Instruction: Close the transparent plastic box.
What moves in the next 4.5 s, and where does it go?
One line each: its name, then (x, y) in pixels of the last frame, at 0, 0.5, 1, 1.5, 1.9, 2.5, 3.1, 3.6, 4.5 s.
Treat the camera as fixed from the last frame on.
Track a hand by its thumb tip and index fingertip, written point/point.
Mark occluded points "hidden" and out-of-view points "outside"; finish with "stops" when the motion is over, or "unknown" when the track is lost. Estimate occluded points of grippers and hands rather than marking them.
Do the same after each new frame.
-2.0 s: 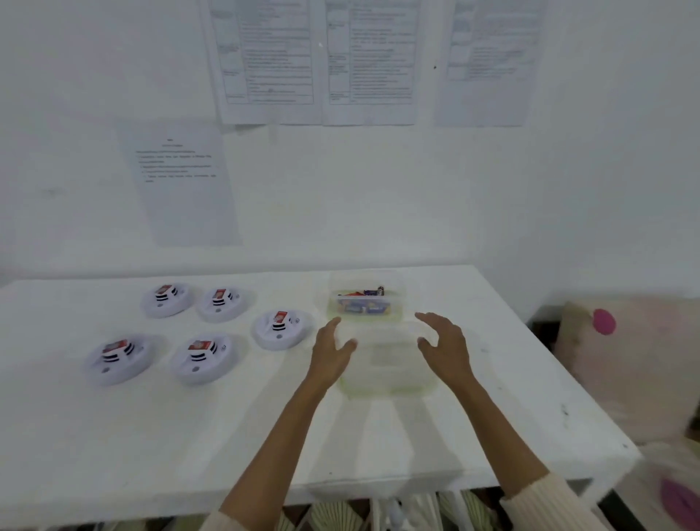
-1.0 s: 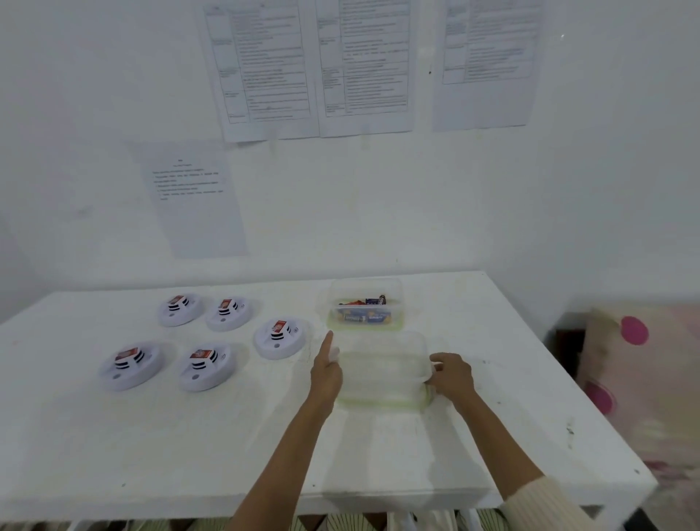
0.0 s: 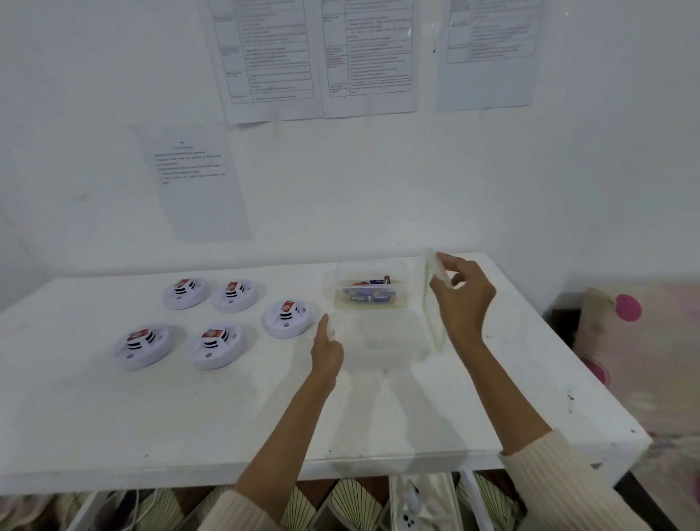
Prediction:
large clear lid with green rim: (434, 301) (351, 296) (373, 314) (366, 330) stops
left hand: (333, 346)/(326, 317) (344, 273)/(357, 278) (327, 304)/(325, 297) (322, 320)/(312, 320) (326, 320)/(315, 335) (330, 326)/(316, 327) (330, 325)/(321, 337) (330, 324)/(322, 327) (327, 324)/(319, 318)
right hand: (436, 279)/(441, 254) (339, 305)/(345, 254) (400, 310)/(421, 298) (395, 320)/(409, 328) (394, 318)/(414, 317) (394, 321)/(412, 321) (395, 322)/(425, 330) (394, 323)/(414, 333) (398, 325)/(403, 334)

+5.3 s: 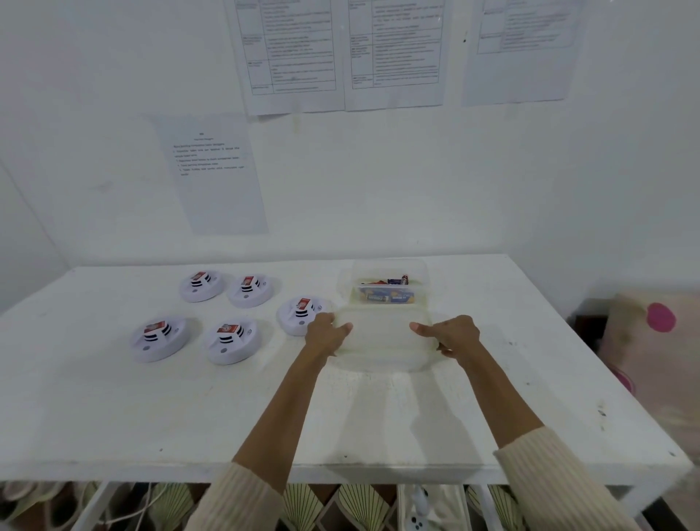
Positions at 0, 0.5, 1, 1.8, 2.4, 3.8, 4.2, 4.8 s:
small clear lid with green rim: (388, 299) (388, 299) (388, 299) (388, 299) (388, 299) (388, 299) (385, 297) (439, 242)
left hand: (348, 321)/(329, 314) (377, 320)/(348, 284) (375, 370)/(368, 289) (372, 362)/(382, 293) (369, 299)/(366, 286) (345, 273)/(350, 261) stops
right hand: (408, 325)/(438, 336) (392, 314)/(416, 283) (388, 368)/(390, 297) (390, 363)/(385, 297) (375, 305)/(380, 295) (427, 269)/(421, 262) (421, 285)/(420, 282) (464, 233)/(469, 230)

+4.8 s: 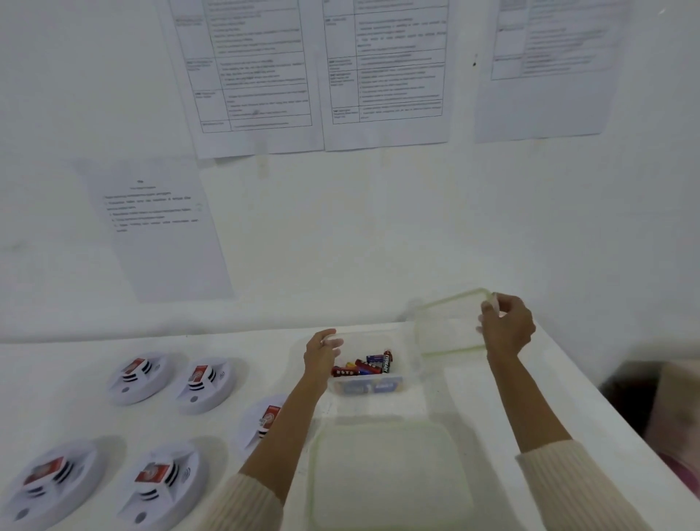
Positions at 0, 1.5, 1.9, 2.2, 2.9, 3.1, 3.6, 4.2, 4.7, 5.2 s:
small clear lid with green rim: (455, 324) (367, 343) (368, 360) (366, 361) (366, 358) stops
left hand: (329, 347)/(334, 335) (304, 360)/(310, 354) (308, 367)/(315, 366) (344, 352)/(316, 367) (348, 355)/(324, 367) (347, 353)/(325, 355) (348, 351)/(324, 353) (347, 355)/(316, 359) (350, 355)/(338, 326) (364, 355)/(334, 325)
right hand: (484, 304)/(490, 298) (420, 346)/(427, 333) (415, 356)/(427, 348) (396, 357)/(431, 367) (395, 352)/(420, 351) (393, 346)/(419, 358) (394, 342)/(428, 353) (394, 345)/(421, 356) (399, 339)/(422, 334) (401, 347)/(429, 358)

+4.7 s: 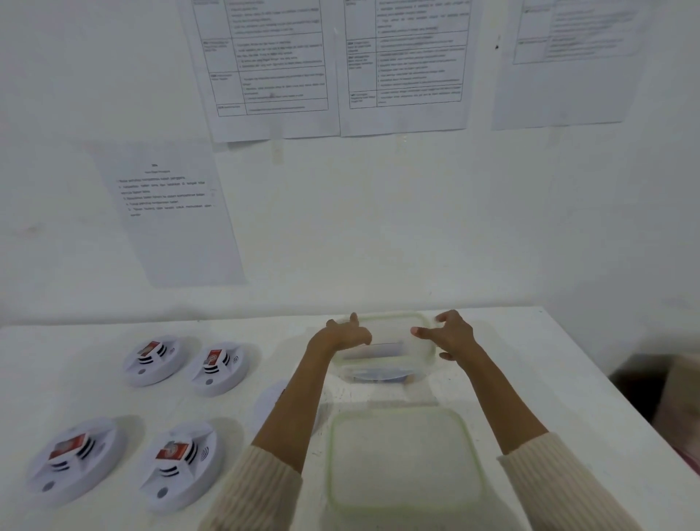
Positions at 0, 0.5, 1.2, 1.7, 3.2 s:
left hand: (364, 342)/(351, 313) (377, 342)/(347, 312) (371, 343)/(344, 311) (370, 381)/(361, 307) (368, 375)/(359, 305)
right hand: (412, 327)/(434, 323) (413, 335)/(442, 346) (411, 330)/(426, 338) (391, 374)/(395, 307) (384, 372)/(381, 309)

